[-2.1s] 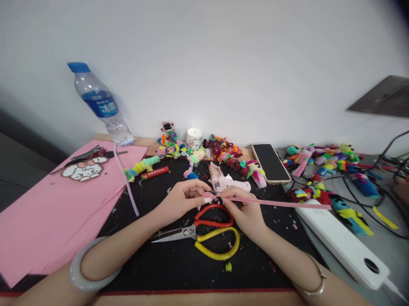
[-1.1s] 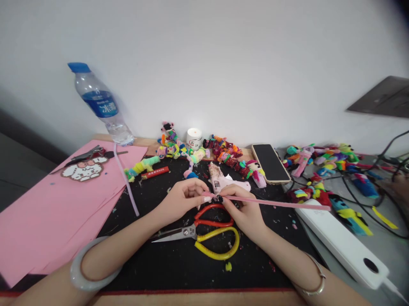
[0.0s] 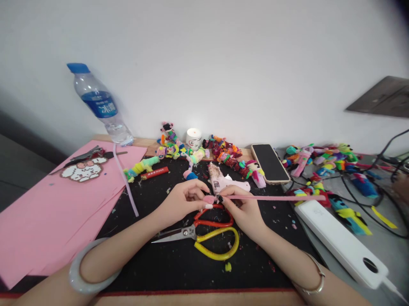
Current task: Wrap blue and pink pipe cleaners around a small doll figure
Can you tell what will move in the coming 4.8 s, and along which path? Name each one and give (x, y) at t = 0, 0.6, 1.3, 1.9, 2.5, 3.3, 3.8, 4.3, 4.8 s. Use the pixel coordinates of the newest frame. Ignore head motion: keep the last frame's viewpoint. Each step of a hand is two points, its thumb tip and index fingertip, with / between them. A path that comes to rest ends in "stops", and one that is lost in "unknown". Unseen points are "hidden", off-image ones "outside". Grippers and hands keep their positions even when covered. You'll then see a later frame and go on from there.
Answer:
pink pipe cleaner with coiled end: (263, 198) (254, 186) (257, 189) (252, 188) (256, 192) (265, 194) stops
left hand: (212, 205)/(209, 194) (213, 211)/(211, 201) (214, 209)/(211, 196) (211, 206)/(211, 194) (209, 205)/(210, 192) (205, 197)/(208, 185) (197, 184)/(204, 179) (198, 183)/(193, 193) (204, 188)/(202, 193)
right hand: (221, 197)/(219, 199) (219, 198)/(218, 201) (218, 199)/(215, 202) (215, 200)/(211, 202) (216, 200)/(212, 204) (221, 194)/(217, 198) stops

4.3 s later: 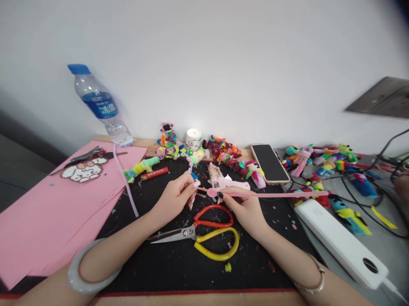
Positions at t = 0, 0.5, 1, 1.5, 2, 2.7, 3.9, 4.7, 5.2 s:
left hand: (197, 183)/(193, 193) (204, 189)/(201, 193) (187, 168)/(185, 185) (191, 175)/(182, 186) (194, 177)/(189, 185) (198, 180)/(197, 188) (194, 175)/(185, 191) (195, 177)/(193, 186) (198, 181)/(194, 188)

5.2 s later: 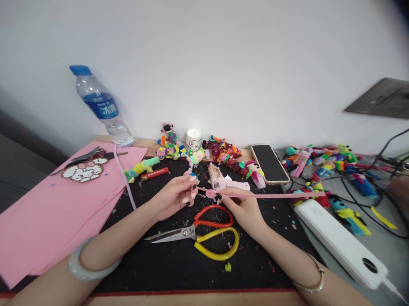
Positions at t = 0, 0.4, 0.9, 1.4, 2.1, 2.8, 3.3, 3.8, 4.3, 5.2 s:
pink pipe cleaner with coiled end: (265, 196) (265, 196) (264, 198) (264, 198) (265, 197) (264, 197) (264, 199) (262, 199) (257, 195) (249, 182)
left hand: (198, 181)/(194, 188) (200, 184)/(202, 188) (198, 182)/(193, 188) (194, 182)/(187, 199) (193, 175)/(197, 188) (199, 184)/(193, 197) (197, 181)/(188, 200) (210, 199)/(212, 199) (211, 200)/(210, 198) (210, 202)/(207, 197)

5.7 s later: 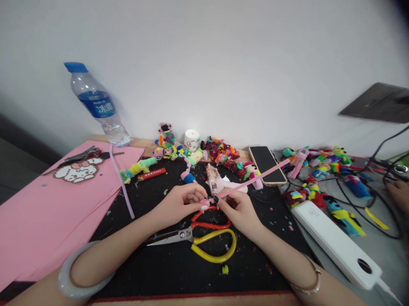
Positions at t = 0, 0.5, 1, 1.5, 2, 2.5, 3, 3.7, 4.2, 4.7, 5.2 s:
pink pipe cleaner with coiled end: (247, 183) (218, 153) (210, 147) (201, 149) (202, 145) (202, 144) (199, 144) (195, 141) (194, 141) (188, 140) (184, 148)
pale pink hot glue gun: (222, 184) (222, 184) (222, 184) (233, 179) (231, 181) (231, 180) (231, 181) (231, 180) (227, 184) (224, 180) (220, 183)
left hand: (208, 207)/(207, 200) (203, 192)/(201, 190) (198, 184)/(197, 182) (196, 181)/(194, 175) (197, 182)/(195, 177) (197, 184)/(196, 177) (195, 181)/(194, 176) (193, 180)/(192, 174) (193, 179)/(190, 173) (192, 178)/(190, 173) (200, 188)/(197, 183)
right hand: (217, 200)/(215, 203) (228, 190)/(226, 199) (228, 194)/(224, 176) (225, 187)/(224, 175) (222, 189)/(221, 178) (223, 189)/(222, 178) (224, 189)/(222, 178) (224, 189)/(221, 178) (221, 193)/(218, 183) (226, 189)/(223, 181) (231, 192)/(224, 173)

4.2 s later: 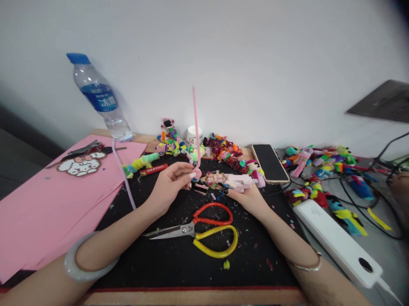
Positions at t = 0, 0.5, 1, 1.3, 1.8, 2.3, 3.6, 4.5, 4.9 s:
pink pipe cleaner with coiled end: (197, 136) (192, 135) (188, 143) (219, 156) (235, 177) (239, 176) (260, 203) (255, 217) (252, 221)
left hand: (196, 175)/(193, 169) (195, 174)/(193, 169) (203, 184)/(200, 179) (211, 198)/(208, 192) (213, 213)/(211, 207) (213, 211)/(207, 196) (209, 195)/(200, 184) (207, 191)/(199, 181) (207, 190)/(200, 181)
right hand: (224, 190)/(220, 180) (228, 186)/(225, 177) (234, 189)/(227, 169) (231, 189)/(227, 170) (224, 201)/(219, 204) (222, 201)/(218, 205) (225, 198)/(224, 203) (226, 202)/(226, 212) (224, 206)/(223, 216)

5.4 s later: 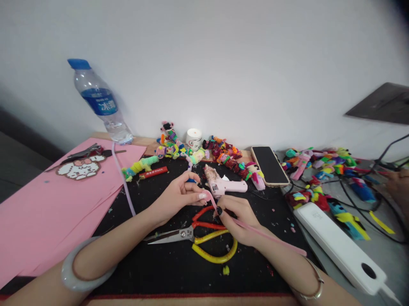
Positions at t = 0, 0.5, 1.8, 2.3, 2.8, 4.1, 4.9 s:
pink pipe cleaner with coiled end: (249, 227) (246, 228) (241, 230) (239, 228) (241, 229) (247, 223) (248, 222)
right hand: (221, 212)/(220, 221) (219, 212)/(221, 223) (215, 211)/(212, 221) (216, 206)/(204, 206) (216, 207)/(210, 218) (215, 204)/(204, 203) (215, 203)/(204, 204)

